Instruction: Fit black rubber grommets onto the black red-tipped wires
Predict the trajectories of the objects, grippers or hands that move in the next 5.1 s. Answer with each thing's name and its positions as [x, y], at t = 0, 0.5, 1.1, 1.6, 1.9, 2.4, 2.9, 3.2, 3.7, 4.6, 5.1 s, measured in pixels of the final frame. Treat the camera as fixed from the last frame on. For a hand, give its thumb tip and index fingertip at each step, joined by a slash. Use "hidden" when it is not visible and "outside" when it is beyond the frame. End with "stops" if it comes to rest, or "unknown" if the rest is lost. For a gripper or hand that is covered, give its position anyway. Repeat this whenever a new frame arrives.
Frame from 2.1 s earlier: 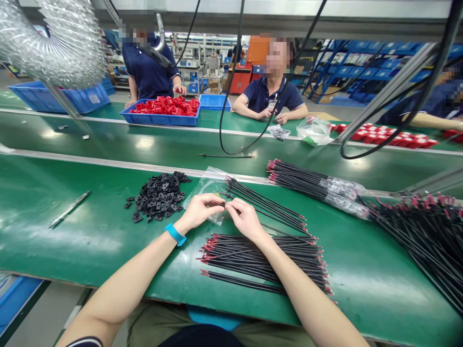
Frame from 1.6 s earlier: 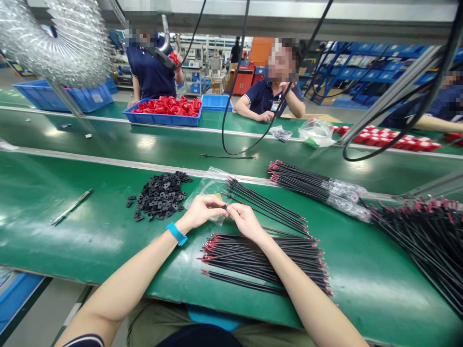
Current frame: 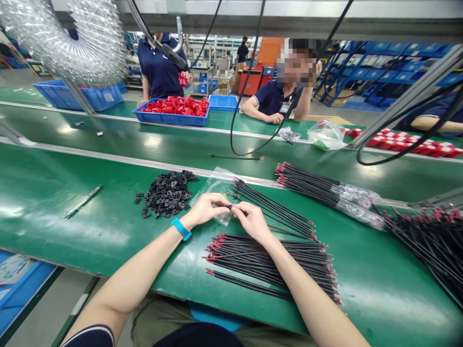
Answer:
black red-tipped wire: hidden hidden [271, 243] [268, 239] [268, 225] [269, 226] [274, 225] [274, 225] [274, 229] stops
black rubber grommet: hidden hidden hidden hidden hidden [209, 188] [222, 197] [223, 198] [229, 203] [230, 204] [231, 209]
left hand: [231, 210]/[231, 206] [192, 192]/[189, 193] [196, 192]/[192, 193] [196, 190]/[195, 188] [200, 190]/[200, 188] [213, 191]/[213, 186] [223, 199]/[225, 192] [224, 201]/[227, 193] [229, 206]/[230, 193] [228, 205]/[231, 193] [229, 210]/[237, 196]
right hand: [233, 208]/[231, 214] [235, 214]/[237, 213] [233, 239]/[235, 240] [231, 229]/[229, 232] [232, 209]/[228, 206] [234, 208]/[228, 208] [237, 205]/[231, 202] [237, 204]/[232, 202] [235, 206]/[232, 208] [237, 206]/[232, 208] [234, 209]/[232, 215]

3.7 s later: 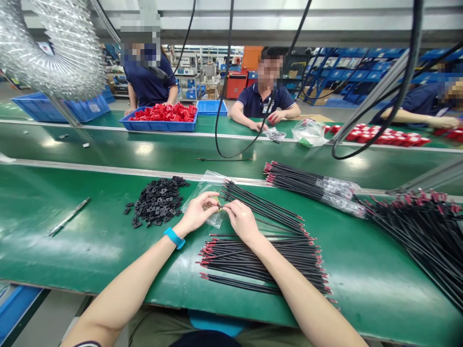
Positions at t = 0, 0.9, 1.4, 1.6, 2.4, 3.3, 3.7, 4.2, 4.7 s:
black red-tipped wire: [263, 227] [263, 228] [262, 228] [261, 227] [267, 211] hidden hidden hidden hidden
black rubber grommet: [218, 205] [219, 206] [221, 210] [221, 209] [233, 195] hidden hidden hidden hidden
black red-tipped wire: [259, 236] [259, 236] [259, 236] [259, 236] [259, 236] [258, 237] [265, 206] [268, 207] hidden
left hand: [219, 208]/[220, 195] [218, 207]/[220, 195] [219, 212]/[225, 197] [218, 211]/[224, 196] [201, 201]/[203, 193] [186, 197]/[187, 200] stops
right hand: [225, 207]/[222, 210] [226, 208]/[223, 210] [224, 210]/[223, 217] [224, 210]/[222, 215] [236, 200]/[232, 196] [225, 232]/[225, 236] [235, 195]/[234, 194] [237, 194]/[236, 193] [220, 242]/[222, 240]

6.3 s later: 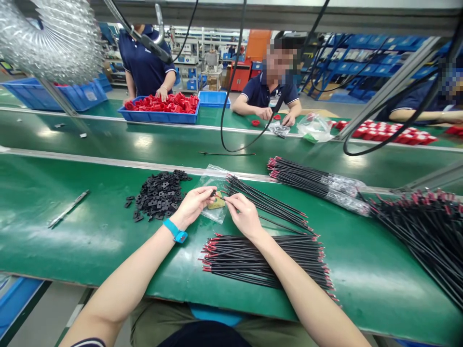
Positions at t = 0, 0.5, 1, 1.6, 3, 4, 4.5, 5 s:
black rubber grommet: [213, 194] [218, 194] [222, 199] [221, 198] [224, 203] [230, 197] [233, 196] hidden
left hand: [214, 190]/[216, 188] [219, 195]/[220, 190] [223, 201]/[225, 197] [222, 201]/[224, 192] [223, 206]/[225, 184] [212, 194]/[217, 187] [211, 193]/[216, 190] [187, 195]/[184, 196]
right hand: [229, 202]/[222, 199] [231, 202]/[225, 199] [229, 203]/[226, 204] [226, 202]/[223, 203] [228, 204]/[225, 211] [234, 200]/[233, 197] [237, 198]/[236, 195] [229, 228]/[232, 227]

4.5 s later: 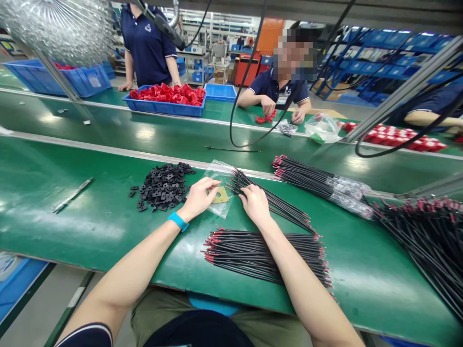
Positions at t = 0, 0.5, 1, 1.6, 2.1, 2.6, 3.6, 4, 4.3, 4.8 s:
left hand: [216, 188]/[221, 185] [191, 188]/[188, 189] [193, 189]/[191, 189] [194, 189]/[192, 189] [194, 189]/[191, 189] [192, 188]/[191, 190] [197, 181]/[201, 181] [201, 184]/[205, 182] [219, 186]/[220, 181] [224, 189]/[224, 184]
right hand: [241, 194]/[240, 191] [232, 223]/[235, 222] [239, 196]/[238, 193] [238, 193]/[234, 193] [239, 194]/[237, 197] [239, 195]/[237, 195] [231, 204]/[230, 206] [234, 202]/[230, 203] [237, 197]/[233, 196] [236, 199]/[231, 197]

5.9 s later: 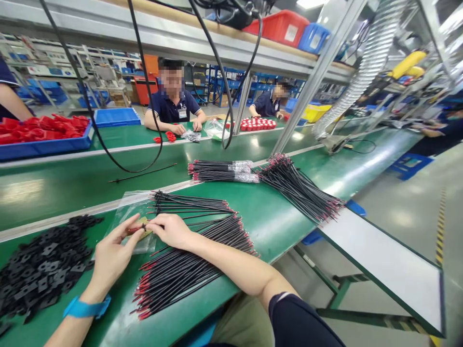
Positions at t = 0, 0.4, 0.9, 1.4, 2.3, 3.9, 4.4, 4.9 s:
black red-tipped wire: hidden hidden hidden hidden [193, 224] [192, 225] [185, 230] [192, 227]
left hand: [142, 230]/[137, 216] [145, 229]/[141, 213] [142, 230]/[140, 210] [138, 229]/[136, 209] [94, 252]/[95, 254] [139, 229]/[142, 219] unknown
right hand: [146, 228]/[144, 229] [151, 226]/[149, 231] [150, 226]/[150, 232] [149, 223]/[150, 226] [151, 233]/[153, 236] [151, 227]/[149, 229] [144, 235]/[145, 234] [150, 232]/[149, 235]

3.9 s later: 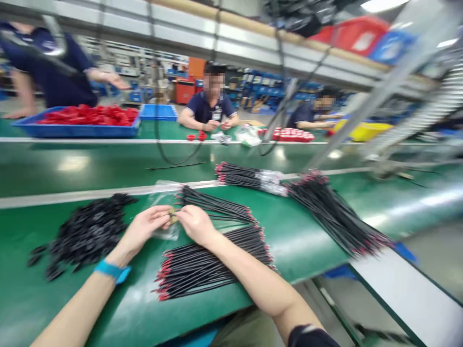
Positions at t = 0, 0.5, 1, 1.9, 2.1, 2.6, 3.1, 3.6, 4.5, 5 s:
black red-tipped wire: [216, 226] [207, 229] [214, 227] [215, 221] [222, 210] hidden hidden hidden hidden hidden
black rubber grommet: [170, 213] hidden hidden [176, 214] [191, 200] hidden hidden hidden hidden hidden
black red-tipped wire: hidden hidden hidden hidden hidden [217, 237] [213, 223] stops
black rubber grommet: hidden hidden hidden hidden hidden hidden hidden [148, 204] [171, 212] [172, 214]
right hand: [179, 217]/[177, 219] [171, 223]/[173, 222] [177, 222]/[175, 225] [180, 214]/[180, 221] [192, 202]/[189, 197] [184, 246]/[187, 245] [180, 219]/[177, 217] [182, 216]/[179, 218] stops

